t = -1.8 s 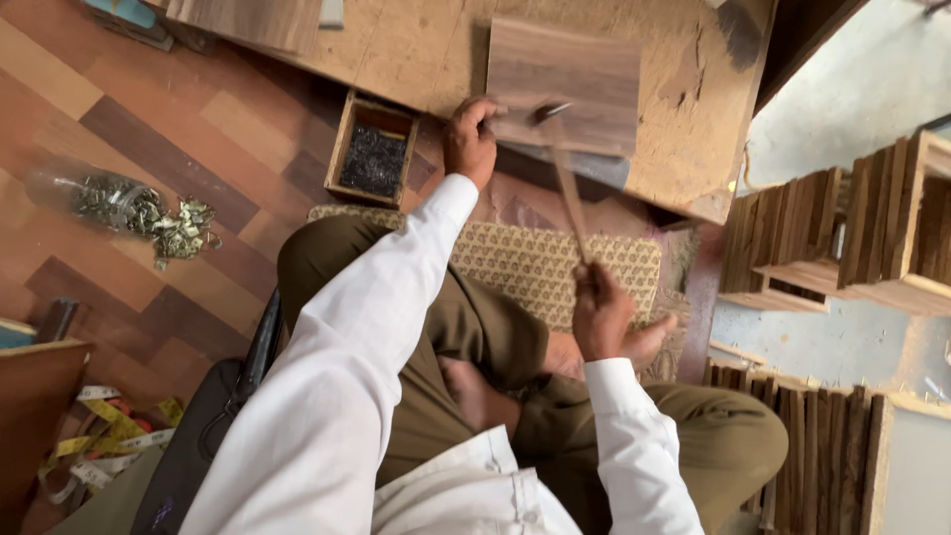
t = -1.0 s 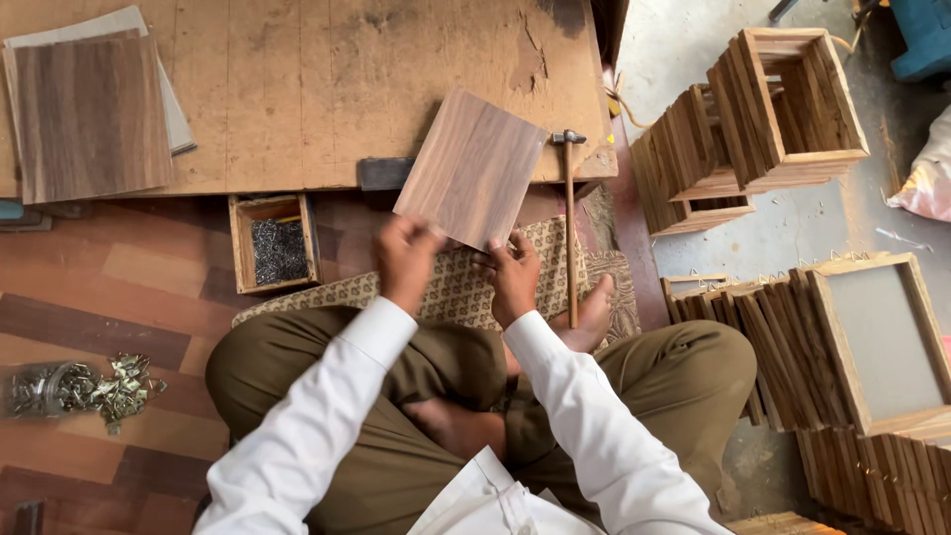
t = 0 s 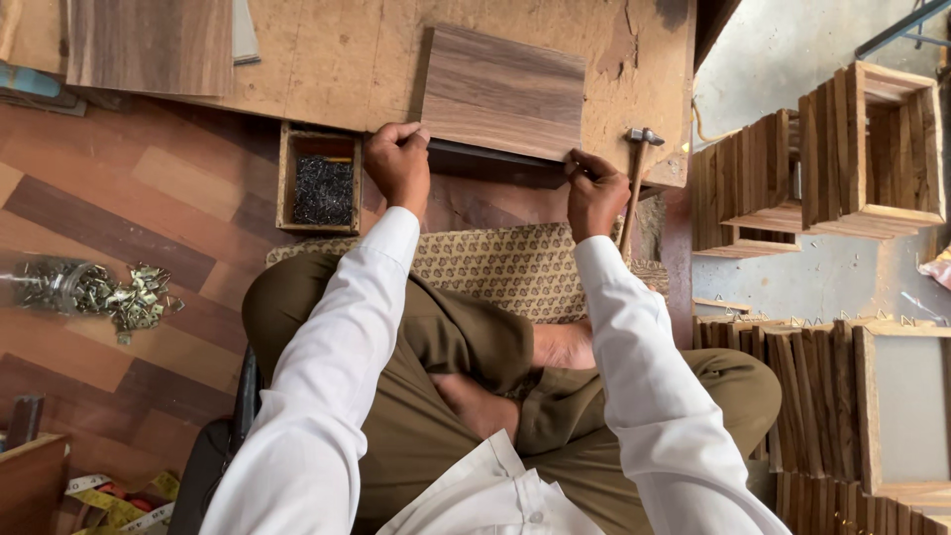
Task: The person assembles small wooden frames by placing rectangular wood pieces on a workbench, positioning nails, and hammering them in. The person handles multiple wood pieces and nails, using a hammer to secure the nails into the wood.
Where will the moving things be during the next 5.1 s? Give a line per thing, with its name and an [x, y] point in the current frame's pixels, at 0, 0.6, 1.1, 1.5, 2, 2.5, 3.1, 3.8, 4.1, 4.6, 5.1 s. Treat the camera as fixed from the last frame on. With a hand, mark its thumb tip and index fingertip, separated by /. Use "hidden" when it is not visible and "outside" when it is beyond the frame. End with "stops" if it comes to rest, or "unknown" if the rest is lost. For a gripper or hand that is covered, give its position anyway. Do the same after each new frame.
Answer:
small hammer with wooden handle: [632, 201] [632, 201] [632, 201] [632, 201] [632, 201] [632, 201] [649, 200] [625, 215] [609, 224] [649, 198] [596, 215]
wooden frame with wood-grain backing: [502, 94] [507, 93] [507, 93] [502, 95] [520, 101] [527, 100] [538, 100] stops
left hand: [424, 132]/[420, 128] [401, 129]/[403, 141] [329, 194]/[341, 186] [334, 177]/[337, 178] [336, 161]/[345, 155] [543, 140]/[546, 144] [541, 149]/[544, 149] [532, 151]/[541, 153] [548, 155]/[548, 154] [525, 142]/[546, 129] [533, 144]/[551, 125]
right hand: [572, 159]/[578, 149] [572, 150]/[578, 147] [574, 152]/[578, 145] [577, 151]/[579, 145] [574, 150]/[572, 147] [569, 152]/[572, 156] [598, 269]/[631, 245] [596, 294]/[602, 285] [592, 300]/[601, 290] [615, 298]/[627, 281] [614, 292]/[618, 274]

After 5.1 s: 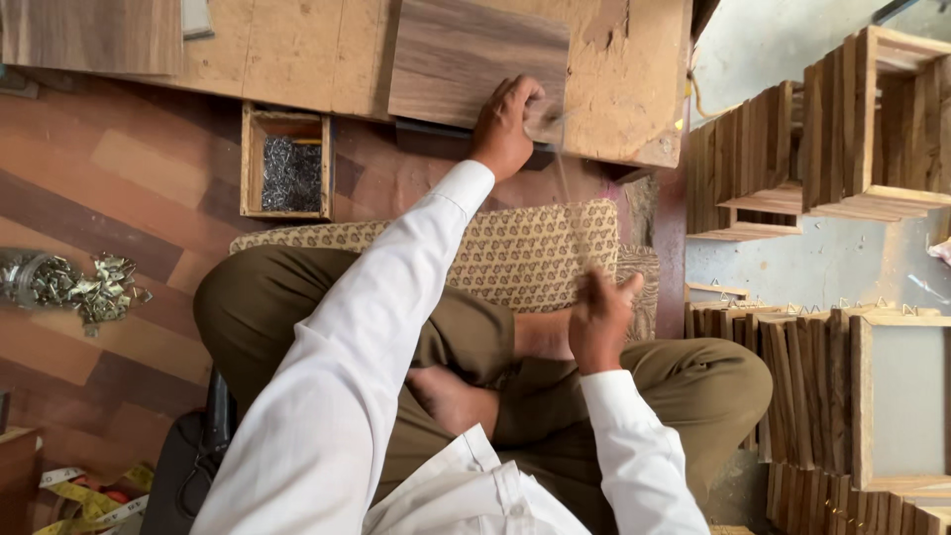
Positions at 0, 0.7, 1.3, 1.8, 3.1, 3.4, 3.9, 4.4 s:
small hammer with wooden handle: [568, 201] [569, 203] [531, 185] [533, 185] [531, 186] [529, 184] [500, 179] [501, 179]
left hand: [517, 121]/[535, 100] [436, 117]/[442, 96] [337, 126]/[337, 120] [300, 177]/[311, 176] [437, 104]/[441, 105] [441, 112]/[443, 110] [447, 109]/[449, 108] [451, 110]/[451, 103]
right hand: [599, 279]/[603, 260] [575, 277]/[586, 268] [544, 259]/[548, 242] [544, 259]/[550, 242] [541, 262]/[546, 242] [539, 262]/[547, 244] [523, 261]/[532, 243] [525, 251]/[535, 234]

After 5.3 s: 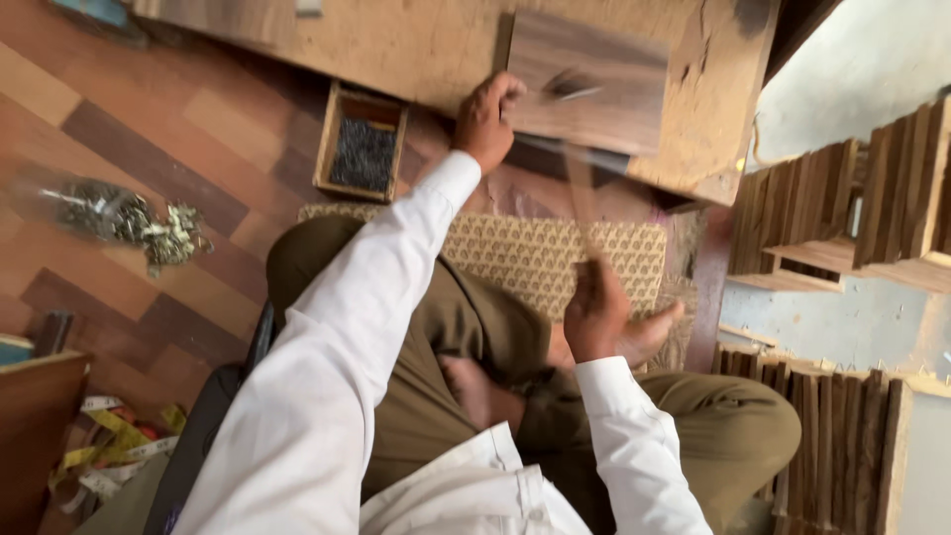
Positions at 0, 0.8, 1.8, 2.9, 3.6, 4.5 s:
small hammer with wooden handle: [581, 186] [662, 210] [554, 335] [512, 334] [538, 385] [530, 309]
wooden frame with wood-grain backing: [585, 82] [592, 83] [530, 40] stops
left hand: [498, 110]/[520, 83] [531, 90]/[519, 80] [537, 154]/[539, 148] [222, 240]/[219, 231] [487, 237]/[486, 235] [567, 199]/[566, 199]
right hand: [580, 265]/[595, 247] [646, 258]/[631, 256] [558, 388]/[543, 395] [506, 329]/[515, 311] [511, 241]/[512, 231] [627, 230]/[622, 241]

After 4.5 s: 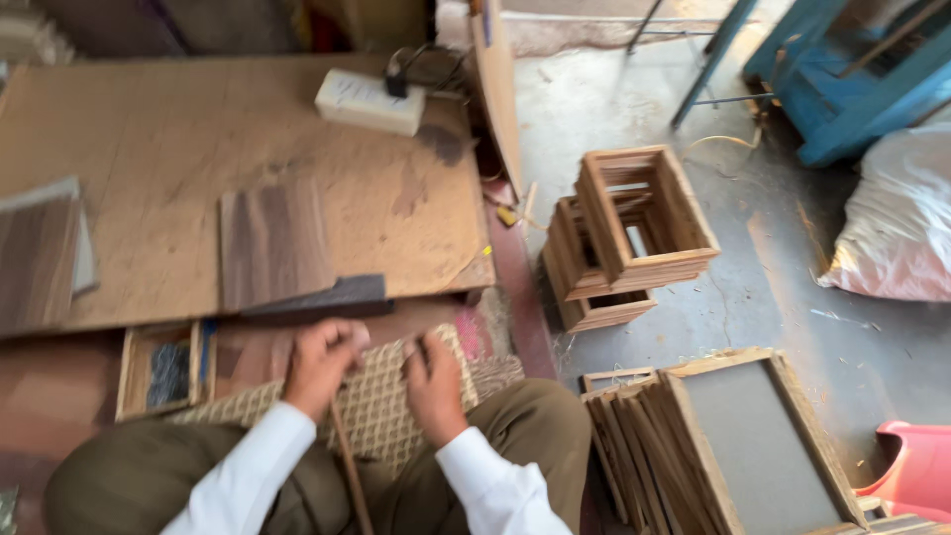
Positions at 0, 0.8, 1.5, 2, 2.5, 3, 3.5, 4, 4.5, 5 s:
small hammer with wooden handle: [346, 453] [346, 478] stops
wooden frame with wood-grain backing: [276, 242] [299, 257] [296, 265] [305, 269] [312, 267] [315, 266] [315, 267] [315, 269] [316, 268] [314, 261]
small metal triangle hanger: hidden [366, 310] [316, 329] [326, 333] [335, 333] [337, 332] [335, 329] [334, 331] [331, 330] [326, 323]
left hand: [360, 340]/[363, 339] [318, 335]/[305, 327] [331, 331]/[340, 328] [340, 334]/[345, 333] [349, 334]/[352, 336] [348, 336]/[352, 335] [345, 334]/[350, 334] [346, 335]/[352, 334] [342, 334]/[348, 331] [333, 327]/[342, 329]
right hand: [408, 345]/[412, 355] [395, 304]/[395, 305] [349, 327]/[345, 334] [366, 326]/[360, 329] [371, 326]/[368, 331] [367, 323]/[366, 330] [366, 327]/[360, 334] [363, 324]/[359, 331] [362, 326]/[356, 331] [357, 324]/[352, 327]

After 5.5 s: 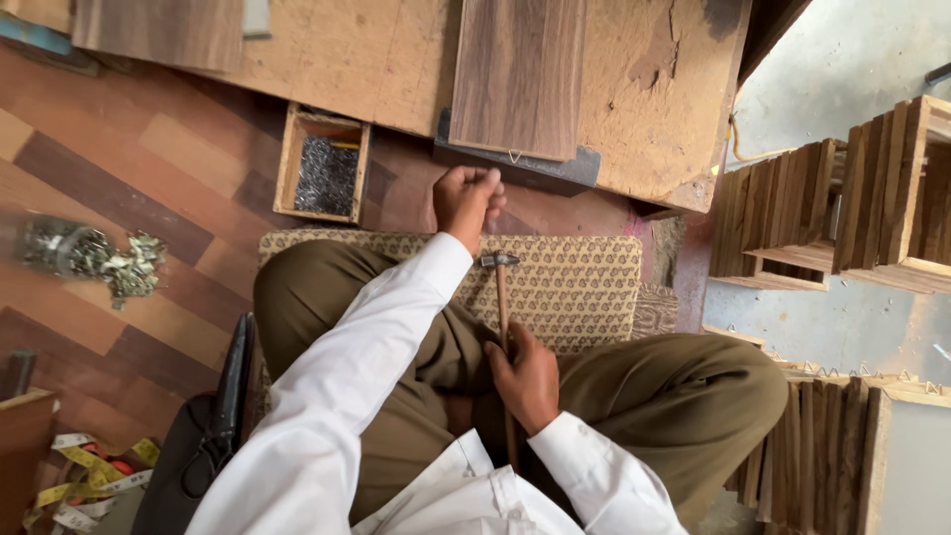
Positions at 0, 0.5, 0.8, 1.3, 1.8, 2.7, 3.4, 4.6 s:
small hammer with wooden handle: [505, 345] [514, 331] [517, 307] [513, 289] [518, 313] [522, 347] [560, 223] [590, 212]
left hand: [498, 173]/[492, 180] [328, 182]/[345, 169] [338, 176]/[341, 168] [333, 144]/[329, 138] [422, 130]/[427, 120] [506, 136]/[509, 135] [511, 145]/[514, 145] [496, 134]/[502, 132]
right hand: [489, 341]/[509, 318] [495, 325]/[500, 311] [494, 312]/[497, 302] [488, 297]/[490, 289] [495, 305]/[493, 301] [514, 353]/[507, 351] [554, 278]/[561, 264] [583, 277]/[580, 254]

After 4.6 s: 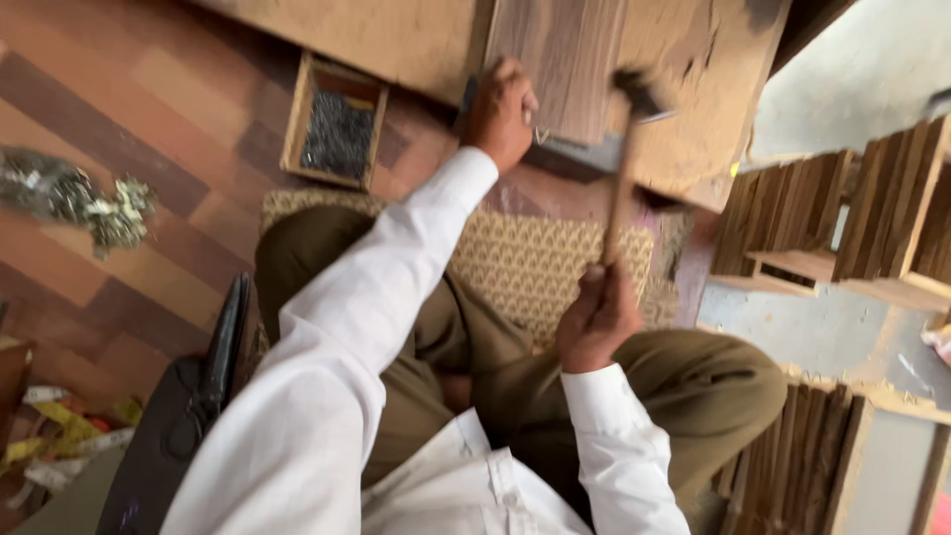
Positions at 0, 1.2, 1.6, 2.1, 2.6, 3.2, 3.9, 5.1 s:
small hammer with wooden handle: [620, 201] [524, 342] [527, 348] [527, 348] [527, 348] [527, 348] [543, 335] [578, 201]
wooden frame with wood-grain backing: [554, 59] [554, 35] [660, 65] [649, 121] [586, 13] [553, 47] stops
left hand: [517, 109]/[524, 107] [526, 126]/[535, 117] outside [425, 80]/[416, 69] [362, 151]/[366, 130] [339, 131]/[343, 131] [525, 101]/[534, 104] [525, 115]/[530, 116]
right hand: [597, 266]/[597, 243] [516, 356]/[507, 350] [619, 282]/[624, 253] [667, 228]/[648, 216] [634, 110]/[646, 77] [532, 261]/[550, 237] [523, 319]/[534, 290] [564, 261]/[572, 246]

